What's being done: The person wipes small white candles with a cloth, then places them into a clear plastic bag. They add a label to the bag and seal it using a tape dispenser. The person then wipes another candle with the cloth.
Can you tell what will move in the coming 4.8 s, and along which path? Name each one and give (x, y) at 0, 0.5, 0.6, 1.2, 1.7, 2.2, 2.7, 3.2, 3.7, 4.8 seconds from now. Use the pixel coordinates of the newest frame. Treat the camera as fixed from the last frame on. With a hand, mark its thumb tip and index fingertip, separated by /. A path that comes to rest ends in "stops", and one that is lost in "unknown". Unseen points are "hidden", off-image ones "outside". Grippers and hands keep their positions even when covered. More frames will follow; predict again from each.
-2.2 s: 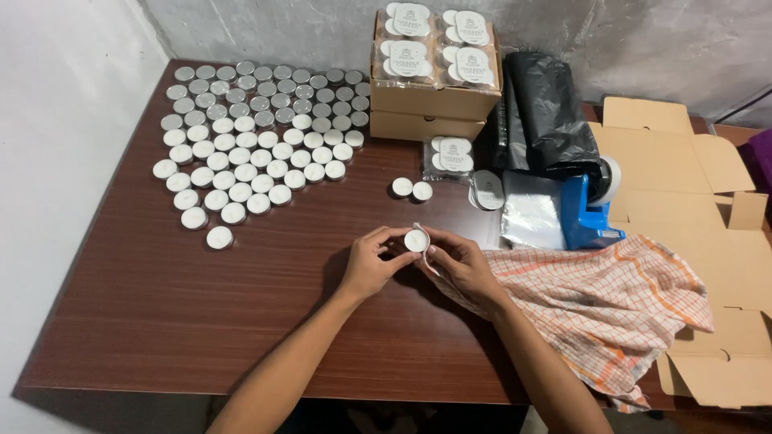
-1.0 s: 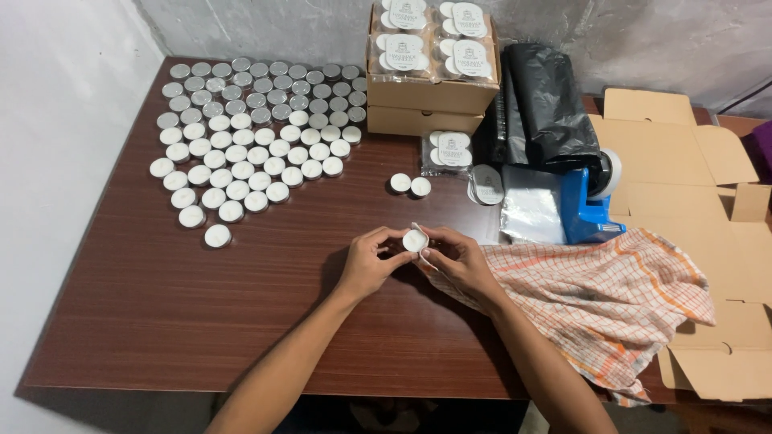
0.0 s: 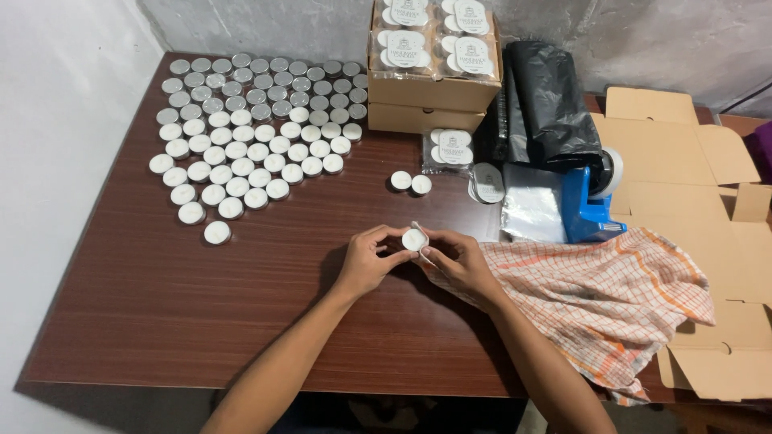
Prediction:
right hand: (415, 250)/(414, 233) (425, 245)/(420, 216) (424, 244)/(422, 224) (422, 250)/(417, 226) (425, 247)/(424, 238) (417, 251)/(414, 230) (424, 249)/(421, 241) (416, 250)/(413, 232) (427, 251)/(424, 240) (423, 244)/(419, 217)

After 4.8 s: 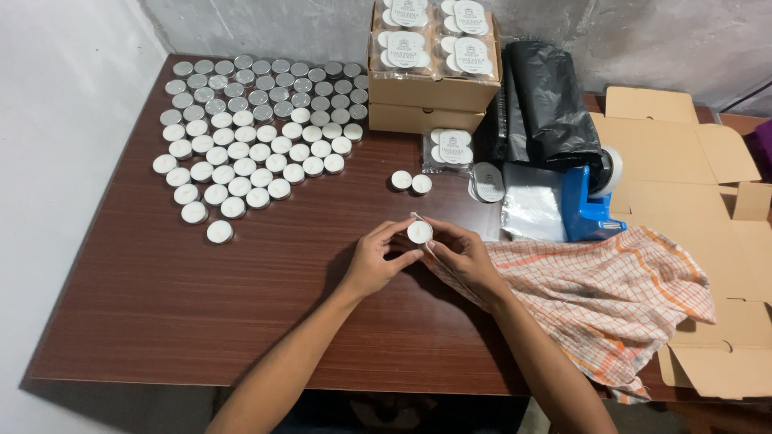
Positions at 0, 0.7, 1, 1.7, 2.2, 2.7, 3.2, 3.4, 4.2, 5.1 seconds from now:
right hand: (424, 243)/(419, 216) (426, 243)/(424, 230) (427, 243)/(425, 234) (426, 240)/(420, 213) (419, 246)/(416, 221) (424, 248)/(421, 231) (425, 247)/(420, 235) (420, 250)/(417, 228) (423, 244)/(420, 236) (422, 249)/(420, 229)

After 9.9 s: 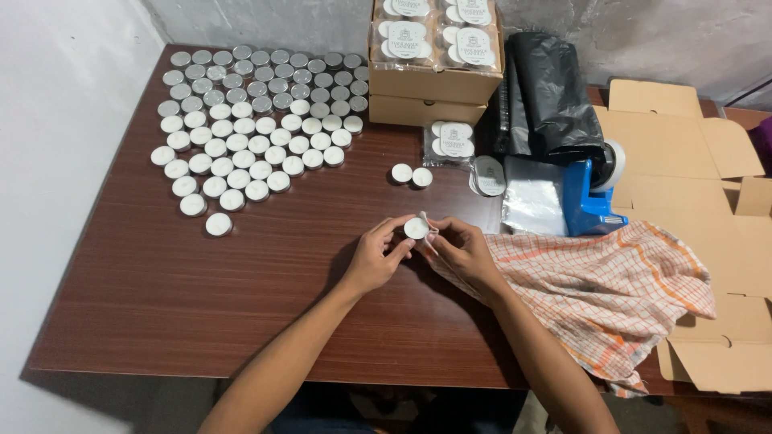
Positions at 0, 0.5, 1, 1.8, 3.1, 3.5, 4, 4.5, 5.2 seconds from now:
right hand: (424, 240)/(422, 228) (425, 235)/(418, 209) (421, 239)/(417, 218) (422, 234)/(421, 219) (426, 234)/(423, 223) (423, 238)/(418, 211) (426, 237)/(422, 218) stops

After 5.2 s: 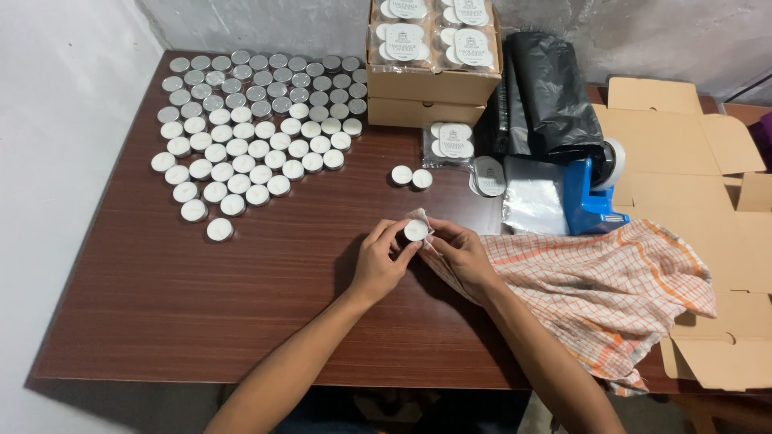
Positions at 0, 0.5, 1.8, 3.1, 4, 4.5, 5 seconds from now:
white tealight candle: (415, 230) (400, 218) (419, 195) stops
white tealight candle: (220, 229) (220, 229) hidden (419, 226) (415, 231) stops
left hand: (420, 242)/(408, 222) (405, 230)/(391, 212) (262, 214)/(237, 210) (423, 241)/(413, 213) (418, 245)/(414, 218) (418, 245)/(413, 220) (414, 245)/(409, 221)
right hand: (421, 235)/(421, 221) (455, 221)/(456, 219) (439, 224)/(436, 217) (420, 236)/(417, 208) (417, 246)/(413, 218) (418, 245)/(415, 221) (425, 239)/(421, 233)

